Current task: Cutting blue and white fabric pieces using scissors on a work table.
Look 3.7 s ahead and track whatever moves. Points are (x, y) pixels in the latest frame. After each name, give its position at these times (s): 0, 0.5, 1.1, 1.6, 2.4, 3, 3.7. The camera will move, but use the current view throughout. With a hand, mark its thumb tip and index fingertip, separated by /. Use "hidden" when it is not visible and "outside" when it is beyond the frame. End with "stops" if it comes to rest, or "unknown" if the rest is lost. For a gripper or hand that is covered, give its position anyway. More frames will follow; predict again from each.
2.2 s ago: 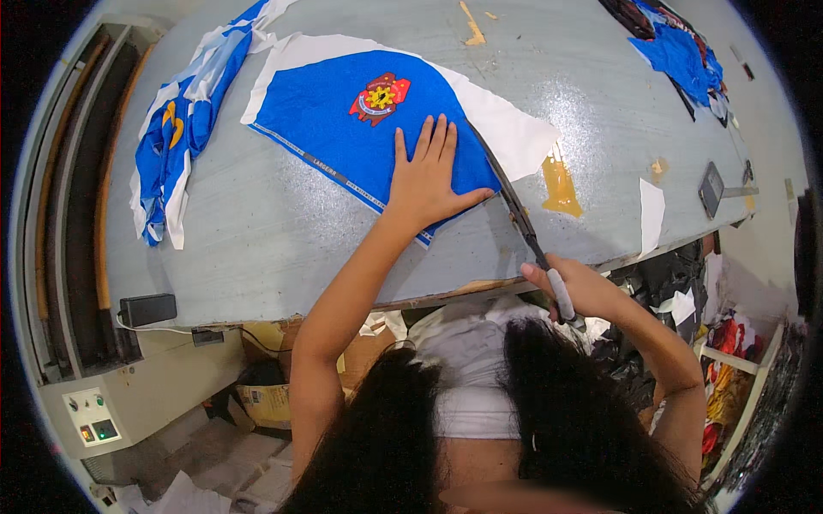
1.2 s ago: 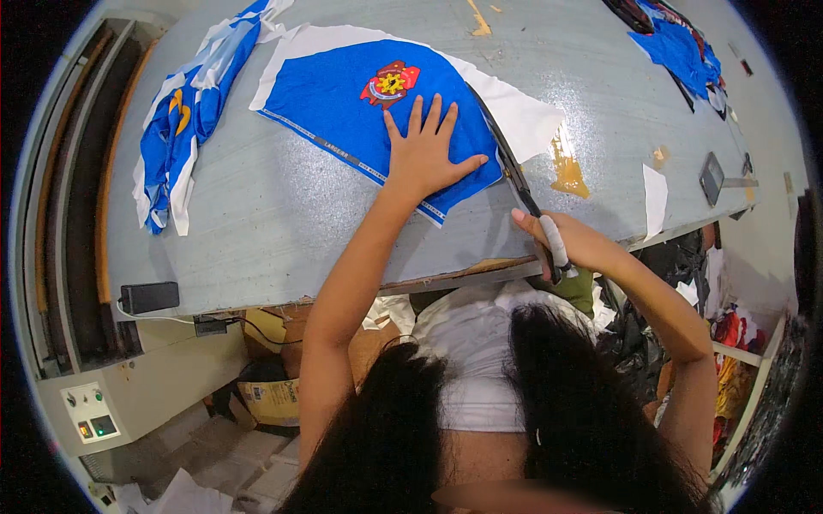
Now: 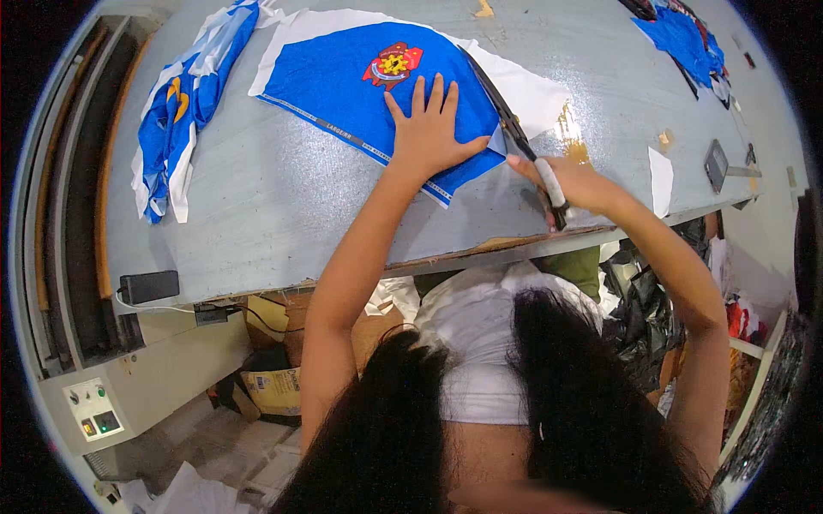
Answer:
large black tailor's scissors: (516, 134) (514, 116) (508, 88) (501, 74) (488, 60) (607, 122) (605, 193)
blue sleeve piece with red emblem: (379, 95) (379, 96) (373, 92) (374, 94) (374, 91) (384, 109) (418, 80)
large white fabric offcut: (530, 95) (530, 95) (530, 95) (530, 95) (530, 95) (582, 108) (622, 173)
left hand: (481, 139)/(452, 82) (489, 145)/(450, 85) (489, 148)/(451, 87) (492, 150)/(452, 89) (490, 152)/(453, 91) (450, 159)/(441, 123) (455, 45)/(437, 21)
right hand: (510, 159)/(543, 199) (506, 141)/(547, 177) (510, 119)/(553, 145) (516, 108)/(551, 117) (509, 96)/(545, 96) (608, 127)/(604, 154) (610, 232)/(598, 242)

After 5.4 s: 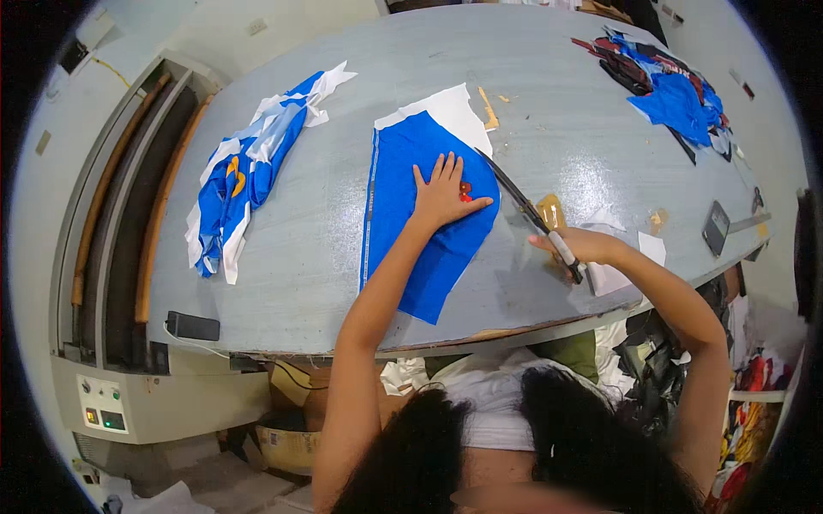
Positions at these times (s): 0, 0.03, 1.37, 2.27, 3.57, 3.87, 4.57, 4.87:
large black tailor's scissors: (536, 220) (536, 217) (518, 179) (496, 162) (474, 150) (468, 141) (524, 173) (619, 267)
large white fabric offcut: (607, 275) (607, 275) (607, 275) (607, 275) (607, 275) (607, 275) (607, 275) (621, 259)
white fabric corner offcut: hidden hidden hidden hidden (454, 108) (454, 108) (555, 135) (656, 279)
narrow white fabric scrap: (652, 249) (652, 249) (652, 249) (652, 249) (652, 249) (652, 249) (652, 249) (680, 302)
right hand: (531, 241)/(556, 264) (529, 239)/(555, 263) (522, 195)/(550, 217) (497, 176)/(532, 197) (467, 165)/(497, 182) (462, 156)/(492, 178) (521, 152)/(515, 169) (607, 259)/(590, 265)

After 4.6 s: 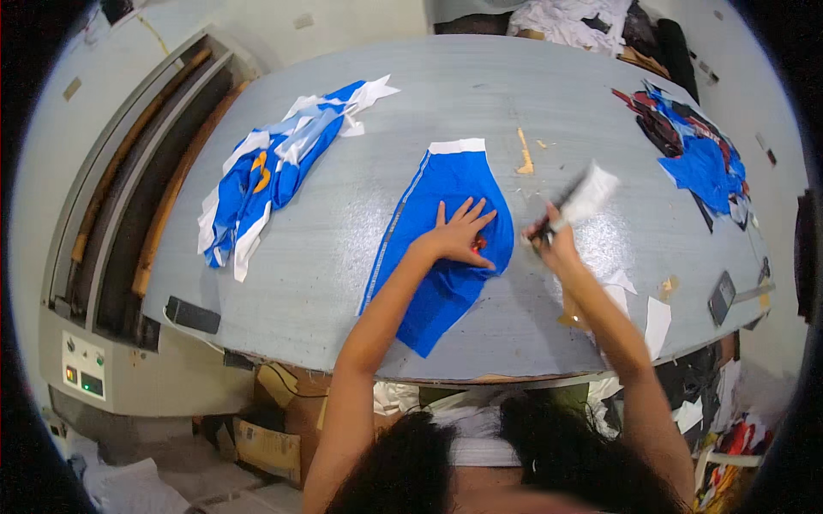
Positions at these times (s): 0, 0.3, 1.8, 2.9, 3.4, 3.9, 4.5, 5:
large black tailor's scissors: (550, 224) (627, 331) (595, 346) (565, 309) (564, 308) (562, 304) (551, 287) (540, 265)
blue sleeve piece with red emblem: (441, 238) (446, 244) (421, 225) (420, 231) stops
large white fabric offcut: (617, 296) (639, 325) hidden hidden hidden hidden hidden hidden
white fabric corner offcut: (589, 193) (661, 349) hidden hidden hidden hidden hidden hidden
narrow white fabric scrap: (657, 325) (679, 370) hidden hidden hidden hidden hidden hidden
left hand: (493, 270)/(490, 215) (478, 195)/(463, 182) (380, 199)/(373, 181) (513, 243)/(510, 214) (513, 245)/(504, 208) (514, 245)/(497, 204) unknown
right hand: (552, 203)/(543, 217) (616, 322)/(599, 325) (605, 384)/(589, 390) (568, 338)/(581, 358) (566, 335)/(581, 357) (560, 330)/(572, 348) (546, 306)/(567, 334) (529, 282)/(554, 313)

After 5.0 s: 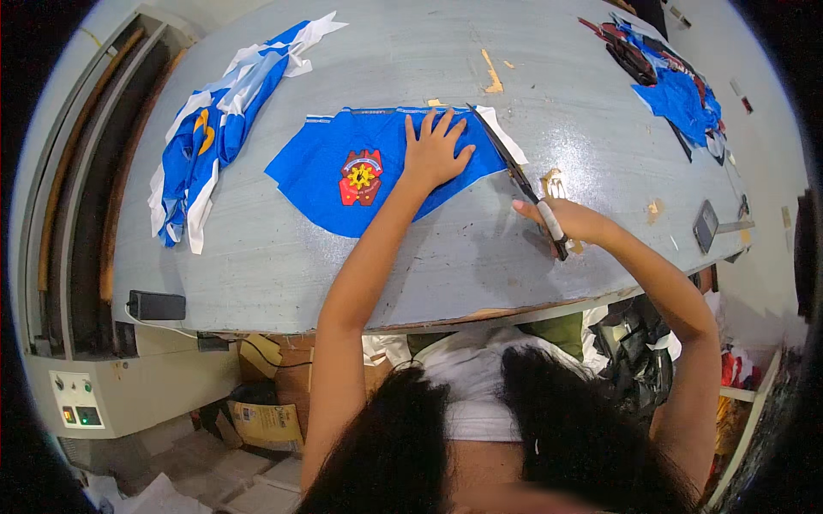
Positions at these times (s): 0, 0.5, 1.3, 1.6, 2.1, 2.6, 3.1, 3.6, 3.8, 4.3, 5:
large black tailor's scissors: (523, 185) (525, 186) (530, 172) (585, 222) (681, 299) (726, 291) (689, 263) (667, 223) (677, 211) (680, 242) (680, 242)
blue sleeve piece with red emblem: (381, 163) (385, 171) (380, 173) (386, 171) (493, 149) (553, 289) (730, 73) (730, 73) hidden hidden hidden
blue shirt panel with yellow CIDG lettering: (206, 134) (206, 134) (206, 134) (206, 134) (206, 134) (206, 134) (206, 134) (206, 134) (206, 134) (206, 138) (505, 188)
small white fabric strip: (503, 135) (503, 135) (503, 135) (572, 178) (657, 258) hidden hidden hidden hidden hidden hidden
left hand: (472, 149)/(464, 121) (474, 152)/(461, 121) (479, 159)/(461, 128) (458, 161)/(422, 120) (524, 164)/(516, 144) (583, 274)/(596, 288) (684, 45)/(657, 11) (332, 103)/(302, 81) (259, 156)/(230, 151) (226, 174)/(223, 177) (493, 234)/(495, 181)
right hand: (515, 204)/(543, 237) (521, 206)/(550, 241) (501, 180)/(513, 208) (551, 213)/(536, 235) (656, 287)/(636, 290) (688, 300)/(673, 310) (648, 287)/(640, 300) (646, 245)/(655, 245) (637, 220)/(643, 206) (518, 187)/(517, 183) (617, 197)/(617, 186)

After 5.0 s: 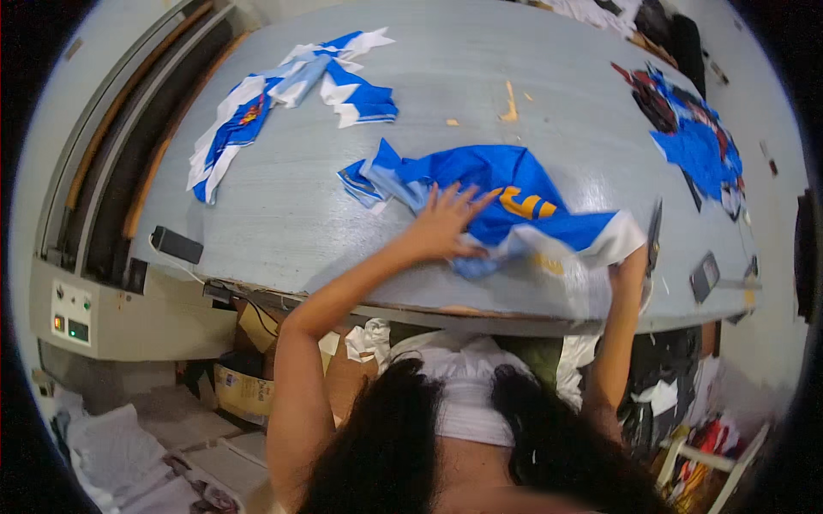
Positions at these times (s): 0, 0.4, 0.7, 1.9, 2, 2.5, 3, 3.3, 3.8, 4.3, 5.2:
blue shirt panel with yellow CIDG lettering: (502, 206) (562, 206) (563, 219) (478, 174) (469, 124) (465, 156) (500, 184) (525, 181) (524, 195) (514, 158) (488, 221)
bunch of blue and white fabric pieces: (289, 90) (307, 82) (292, 89) (283, 92) stops
left hand: (482, 244)/(491, 196) (408, 129)/(409, 120) (327, 106)/(316, 104) (333, 47)/(328, 53) (318, 21)/(310, 27) (463, 308)/(497, 277) (400, 129)/(400, 111) (445, 262)/(430, 232) (504, 122)/(508, 109) (486, 236)/(487, 222) (527, 152)/(528, 139)
right hand: (609, 229)/(611, 220) (710, 263)/(704, 248) (690, 287)/(704, 270) (651, 119)/(655, 131) (652, 73)/(653, 87) (685, 149)/(685, 149) (521, 239)/(522, 203) (561, 174)/(558, 155) (512, 340)/(485, 298) (555, 122)/(555, 99) (535, 146)/(549, 123)

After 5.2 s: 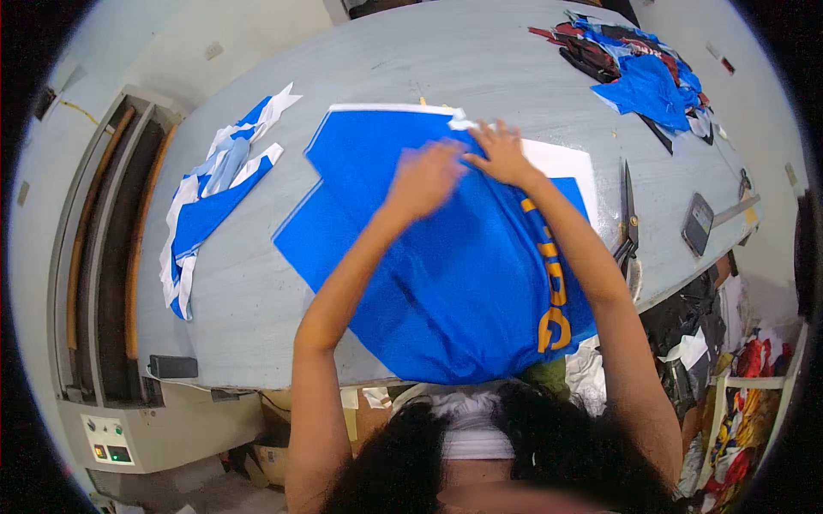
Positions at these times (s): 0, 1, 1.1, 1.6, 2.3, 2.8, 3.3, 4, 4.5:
large black tailor's scissors: (629, 231) (629, 231) (629, 231) (627, 231) (632, 272) (630, 268) (628, 279) (606, 343) (602, 352)
blue shirt panel with yellow CIDG lettering: (444, 257) (406, 238) (401, 232) (383, 247) (397, 254) (402, 251) (403, 243) (384, 246) (389, 243)
left hand: (455, 178)/(453, 160) (285, 200)/(273, 192) (279, 195)/(264, 188) (499, 240)/(507, 214) (536, 304)/(546, 283) (534, 294)/(549, 277) (536, 281)/(546, 263) (528, 307)/(532, 240) (542, 289)/(541, 235)
right hand: (469, 158)/(477, 126) (553, 221)/(556, 187) (565, 246)/(568, 211) (613, 270)/(626, 256) (625, 321)/(641, 306) (626, 320)/(642, 301) (618, 329)/(642, 313) (631, 396)/(621, 392) (626, 399)/(614, 395)

